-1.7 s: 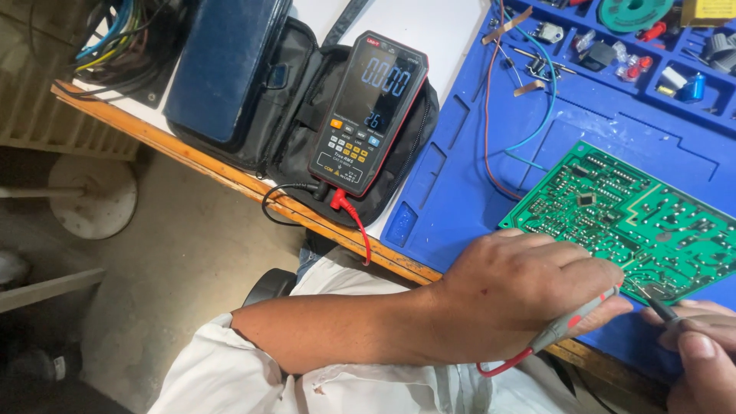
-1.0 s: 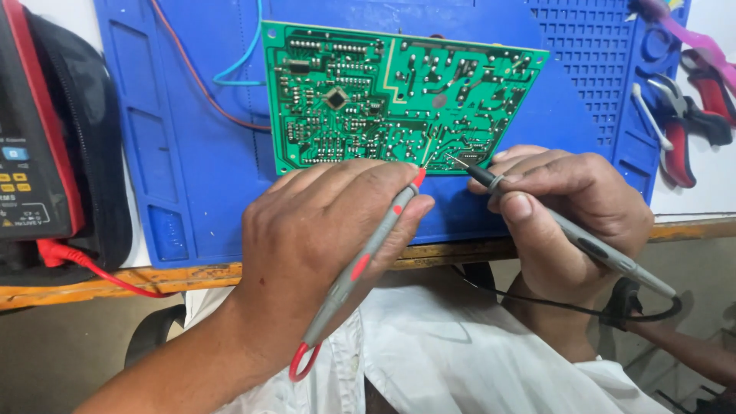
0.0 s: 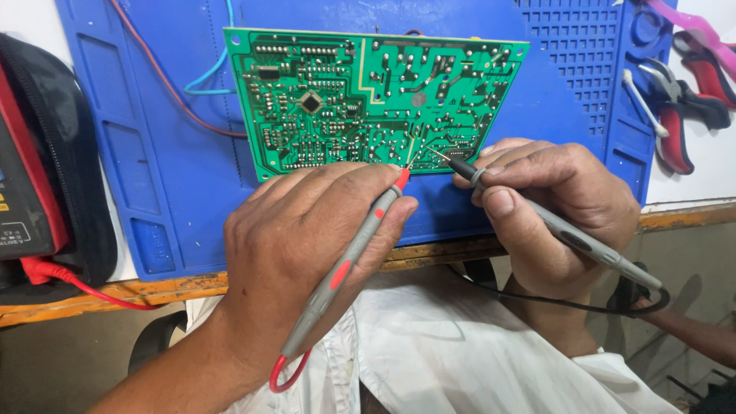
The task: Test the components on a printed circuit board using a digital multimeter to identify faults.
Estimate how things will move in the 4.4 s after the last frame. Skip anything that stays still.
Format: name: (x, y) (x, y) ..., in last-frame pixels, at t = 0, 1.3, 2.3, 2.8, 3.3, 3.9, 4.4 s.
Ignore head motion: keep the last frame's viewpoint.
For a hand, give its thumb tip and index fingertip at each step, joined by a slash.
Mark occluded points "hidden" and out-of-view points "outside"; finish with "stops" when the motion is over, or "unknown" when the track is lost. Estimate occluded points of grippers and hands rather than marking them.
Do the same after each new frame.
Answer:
red and grey multimeter probe: (348, 261) (344, 257) (383, 244) (357, 260) (336, 262) (346, 256) (346, 254)
black and grey multimeter probe: (561, 230) (559, 227) (537, 167) (568, 228) (581, 227) (572, 221) (569, 219)
left hand: (408, 199)/(396, 183) (405, 200)/(397, 176) (422, 203)/(394, 195) (419, 208)/(403, 181) (402, 194)/(391, 173) (407, 187)/(399, 169) (409, 184)/(399, 170)
right hand: (494, 188)/(500, 187) (494, 186)/(498, 181) (526, 167)/(513, 171) (504, 185)/(511, 178) (516, 187)/(523, 176) (505, 186)/(513, 173) (502, 184)/(508, 173)

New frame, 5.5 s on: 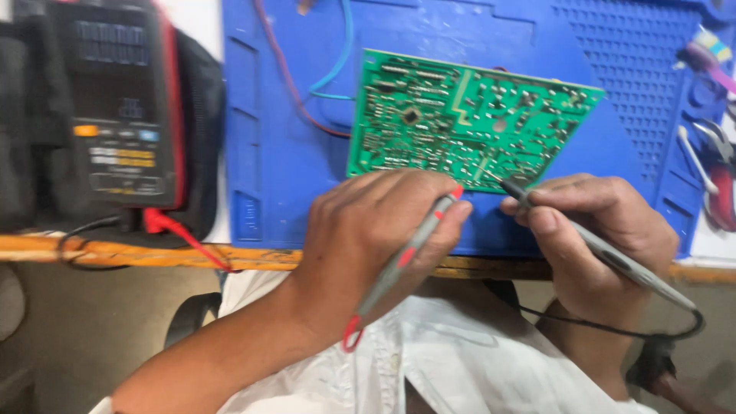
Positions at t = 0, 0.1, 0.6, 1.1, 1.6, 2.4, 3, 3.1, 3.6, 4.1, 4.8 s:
red and grey multimeter probe: (409, 251) (425, 245) (440, 230) (442, 234) (441, 239) (414, 258) (409, 251) (406, 252) (399, 254) (402, 251) (405, 248)
black and grey multimeter probe: (600, 247) (602, 243) (594, 213) (598, 219) (602, 225) (601, 258) (615, 250) (617, 251) (621, 255) (616, 254) (601, 248)
left hand: (462, 203)/(450, 195) (467, 205)/(448, 205) (475, 202)/(446, 202) (478, 204)/(443, 207) (478, 205)/(442, 210) (467, 213)/(456, 202) (473, 199)/(464, 182) (472, 200)/(463, 182) (468, 199)/(459, 176) (471, 198)/(462, 173) (472, 193)/(463, 166)
right hand: (539, 206)/(544, 201) (545, 201)/(551, 197) (561, 194)/(554, 185) (562, 195)/(561, 185) (560, 197)/(563, 190) (542, 216)/(548, 210) (552, 214)/(562, 202) (554, 214)/(564, 201) (553, 216)/(564, 199) (549, 220)/(563, 198) (540, 225)/(552, 193)

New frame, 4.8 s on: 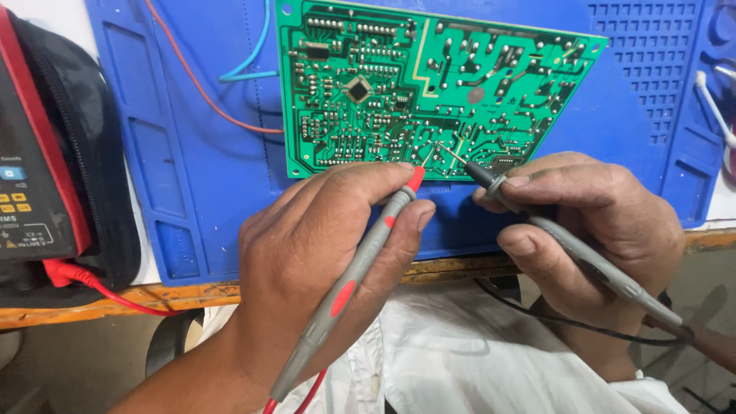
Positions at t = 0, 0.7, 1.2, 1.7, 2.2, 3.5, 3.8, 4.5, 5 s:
red and grey multimeter probe: (350, 285) (383, 254) (397, 228) (395, 236) (362, 282) (295, 303) (292, 306) (333, 285) (331, 280)
black and grey multimeter probe: (583, 253) (576, 230) (563, 190) (565, 196) (566, 259) (601, 255) (610, 256) (601, 271) (597, 266)
green printed circuit board: (430, 98) (430, 98) (430, 98) (430, 98) (430, 98) (450, 114) (450, 113) (443, 113) (441, 110)
left hand: (423, 209)/(410, 176) (428, 201)/(417, 176) (434, 194)/(409, 172) (433, 199)/(404, 180) (417, 224)/(404, 195) (371, 230)/(354, 185) (368, 229)/(355, 185) (405, 219)/(394, 186) (402, 213)/(393, 185)
right hand: (512, 230)/(524, 189) (519, 199)/(520, 172) (529, 173)/(523, 151) (532, 178)/(526, 154) (501, 214)/(510, 195) (544, 228)/(556, 195) (555, 225)/(554, 180) (520, 215)/(538, 196) (509, 211)/(523, 195)

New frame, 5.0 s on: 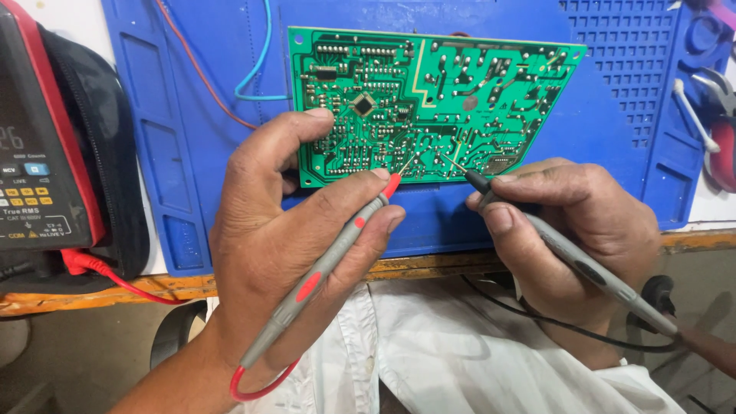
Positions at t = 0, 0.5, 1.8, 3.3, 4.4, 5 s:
red and grey multimeter probe: (321, 270) (328, 262) (354, 247) (329, 261) (348, 255) (375, 230)
black and grey multimeter probe: (575, 256) (567, 247) (552, 208) (542, 253) (534, 233) (534, 182)
green printed circuit board: (425, 109) (423, 108) (414, 123) (408, 112) (415, 101) (420, 100)
left hand: (390, 207)/(380, 179) (388, 203)/(381, 175) (398, 216)/(379, 192) (401, 223)/(384, 176) (416, 218)/(391, 168) (422, 219)/(400, 169)
right hand: (492, 205)/(505, 190) (486, 193)/(497, 181) (509, 180)/(506, 165) (476, 207)/(501, 184) (463, 211)/(482, 179) (498, 174)/(500, 149)

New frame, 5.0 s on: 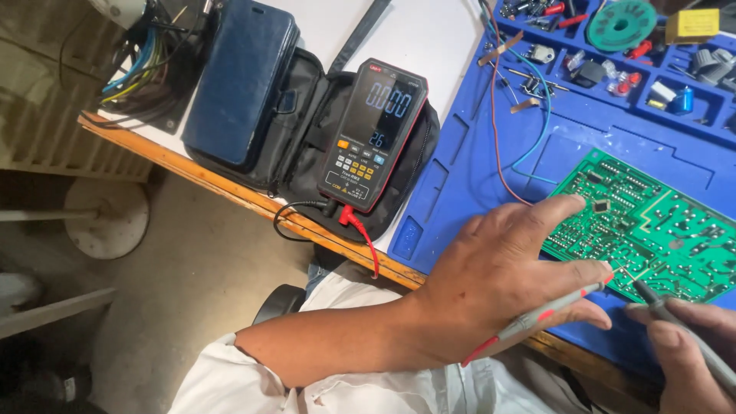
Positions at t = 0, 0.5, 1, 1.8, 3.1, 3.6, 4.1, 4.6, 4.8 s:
red and grey multimeter probe: (549, 309) (549, 314) (548, 316) (511, 318) (539, 315) (529, 317) (512, 313) (515, 308) (518, 308)
black and grey multimeter probe: (704, 353) (710, 362) (709, 362) (711, 394) (702, 361) (701, 374) (704, 385) (708, 385) (712, 387)
green printed circuit board: (646, 230) (647, 234) (644, 235) (628, 233) (635, 237) (634, 236) (630, 232) (631, 228) (635, 228)
left hand: (599, 322)/(603, 272) (601, 326)/(601, 276) (600, 328)/(599, 280) (578, 322)/(589, 272) (590, 331)/(587, 286) (584, 330)/(579, 286) (574, 320)/(586, 273) stops
right hand: (662, 326)/(671, 305) (665, 326)/(679, 307) (666, 329)/(681, 312) (634, 326)/(663, 317) (652, 323)/(670, 309) (643, 319)/(670, 315) (633, 326)/(656, 312) stops

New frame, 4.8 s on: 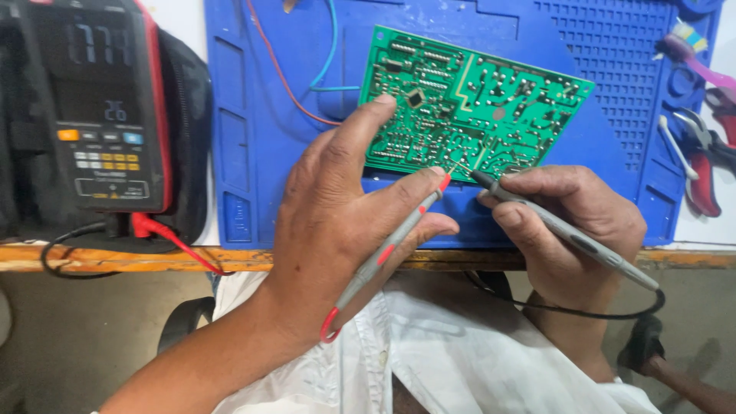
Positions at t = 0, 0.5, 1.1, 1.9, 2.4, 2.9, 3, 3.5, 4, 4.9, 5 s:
red and grey multimeter probe: (391, 241) (407, 243) (382, 252) (362, 257) (370, 256) (372, 256) (372, 256) (372, 254) (370, 252) (401, 242) (405, 237)
black and grey multimeter probe: (570, 235) (552, 208) (565, 245) (583, 254) (576, 255) (576, 255) (574, 253) (573, 252) (571, 250) (556, 224) (557, 218)
left hand: (450, 222)/(439, 174) (455, 230)/(437, 190) (442, 230)/(430, 185) (440, 215)/(428, 185) (445, 213)/(431, 183) (443, 206)/(428, 185) (443, 206)/(427, 186) (445, 208)/(431, 186) (444, 209)/(428, 186) (449, 222)/(434, 196) (449, 218)/(432, 198)
right hand: (499, 202)/(511, 183) (520, 192)/(523, 177) (499, 212)/(510, 191) (520, 213)/(530, 196) (511, 210)/(519, 199) (510, 211)/(517, 198) (511, 210)/(516, 197) (509, 208)/(515, 198) (507, 207)/(511, 197) (518, 199)/(523, 189) (520, 196)/(525, 184)

